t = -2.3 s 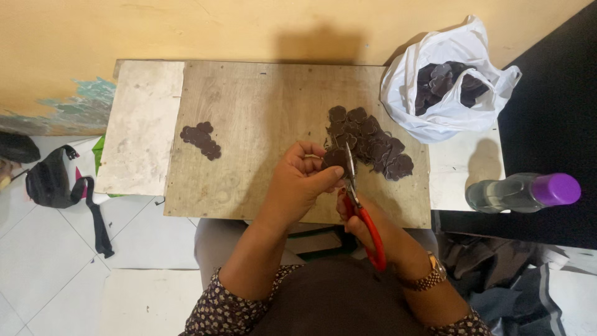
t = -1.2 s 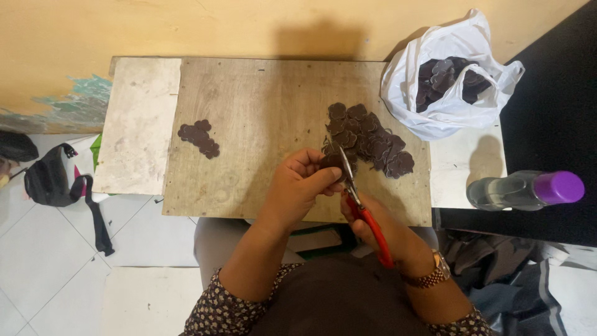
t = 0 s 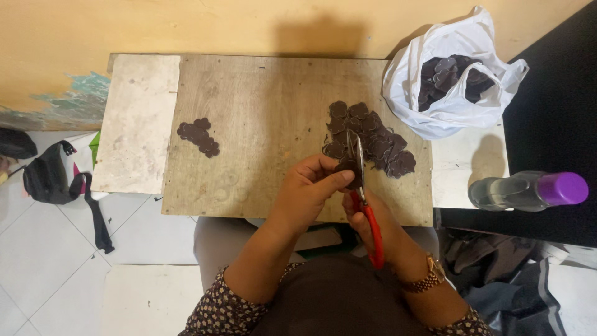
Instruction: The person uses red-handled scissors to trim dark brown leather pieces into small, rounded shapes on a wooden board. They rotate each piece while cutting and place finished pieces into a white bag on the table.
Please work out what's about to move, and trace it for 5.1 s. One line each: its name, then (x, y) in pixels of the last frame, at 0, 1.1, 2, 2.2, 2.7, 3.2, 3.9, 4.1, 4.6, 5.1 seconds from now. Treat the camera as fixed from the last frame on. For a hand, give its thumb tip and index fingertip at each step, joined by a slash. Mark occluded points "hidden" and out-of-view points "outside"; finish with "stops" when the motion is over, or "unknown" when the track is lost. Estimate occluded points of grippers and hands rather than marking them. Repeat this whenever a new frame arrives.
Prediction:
dark brown leather piece: (348, 175) (337, 174) (333, 171) (332, 171) (329, 169) (327, 167) (323, 163) stops
left hand: (346, 175)/(346, 170) (340, 171)/(342, 169) (335, 169)/(336, 167) (334, 168)/(336, 167) (332, 168)/(334, 168) (331, 167)/(333, 169) (328, 164)/(331, 164) stops
right hand: (355, 218)/(340, 198) (354, 215)/(351, 214) (351, 209)/(354, 216) (351, 209)/(354, 215) (351, 209)/(352, 216) stops

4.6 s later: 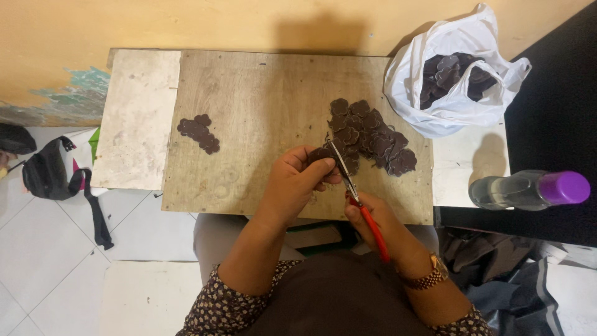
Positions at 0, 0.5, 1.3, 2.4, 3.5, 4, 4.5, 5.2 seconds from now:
left hand: (328, 160)/(330, 161) (328, 160)/(328, 161) (337, 166)/(334, 164) (332, 169)/(331, 162) (333, 170)/(321, 150) stops

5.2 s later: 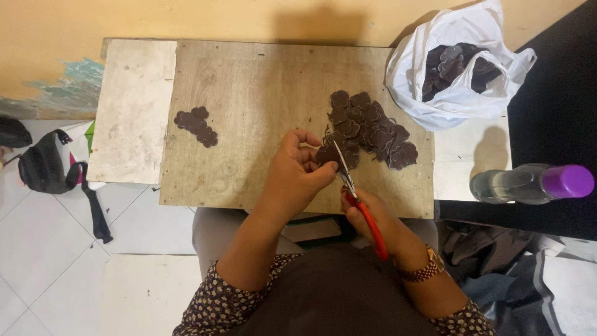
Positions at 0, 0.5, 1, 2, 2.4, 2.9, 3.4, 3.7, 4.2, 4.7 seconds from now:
dark brown leather piece: (328, 156) (330, 157) (330, 161) (333, 164) (334, 166) (335, 165) (339, 171) (340, 171) (343, 171) (336, 167)
left hand: (334, 164)/(320, 144) (334, 165)/(320, 145) (334, 168)/(322, 149) (337, 165)/(335, 161) (338, 167)/(335, 163) (340, 166)/(336, 162) (341, 168)/(340, 171) (343, 168)/(342, 170) (345, 166)/(345, 167) (339, 166)/(340, 162)
right hand: (347, 211)/(346, 212) (347, 210)/(345, 212) (350, 218)/(345, 215) (352, 215)/(339, 212) (352, 220)/(339, 212) (353, 217)/(346, 214) (358, 220)/(339, 207) (359, 217)/(341, 209) (354, 209)/(348, 210) (349, 208)/(352, 212)

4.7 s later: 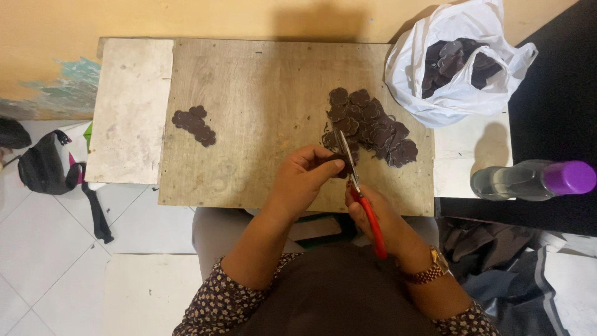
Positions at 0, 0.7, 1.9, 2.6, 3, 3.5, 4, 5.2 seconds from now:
dark brown leather piece: (336, 165) (332, 165) (325, 167) (323, 161) stops
right hand: (349, 206)/(352, 210) (350, 213)/(348, 209) (347, 206)/(349, 214) (340, 218)/(340, 211) (344, 218)/(341, 212) (346, 216)/(345, 212) stops

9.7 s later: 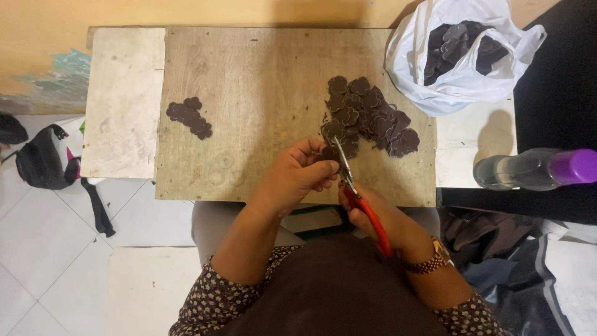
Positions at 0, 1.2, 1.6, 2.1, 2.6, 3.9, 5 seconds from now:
red-handled scissors: (356, 194) (359, 192) (357, 188) (356, 187) (351, 190) (386, 176) (382, 160)
dark brown leather piece: (331, 157) (335, 167) (336, 164) (332, 164) (323, 165) (357, 138) (342, 118)
left hand: (332, 164)/(333, 157) (336, 166)/(336, 163) (336, 159)/(336, 156) (331, 160)/(334, 155) (324, 158)/(328, 157) (361, 134)/(361, 134) (344, 122)/(344, 107)
right hand: (353, 216)/(346, 209) (358, 214)/(349, 208) (350, 202)/(348, 205) (347, 197)/(348, 202) (343, 200)/(346, 206) (378, 190)/(379, 198) (365, 176)/(363, 177)

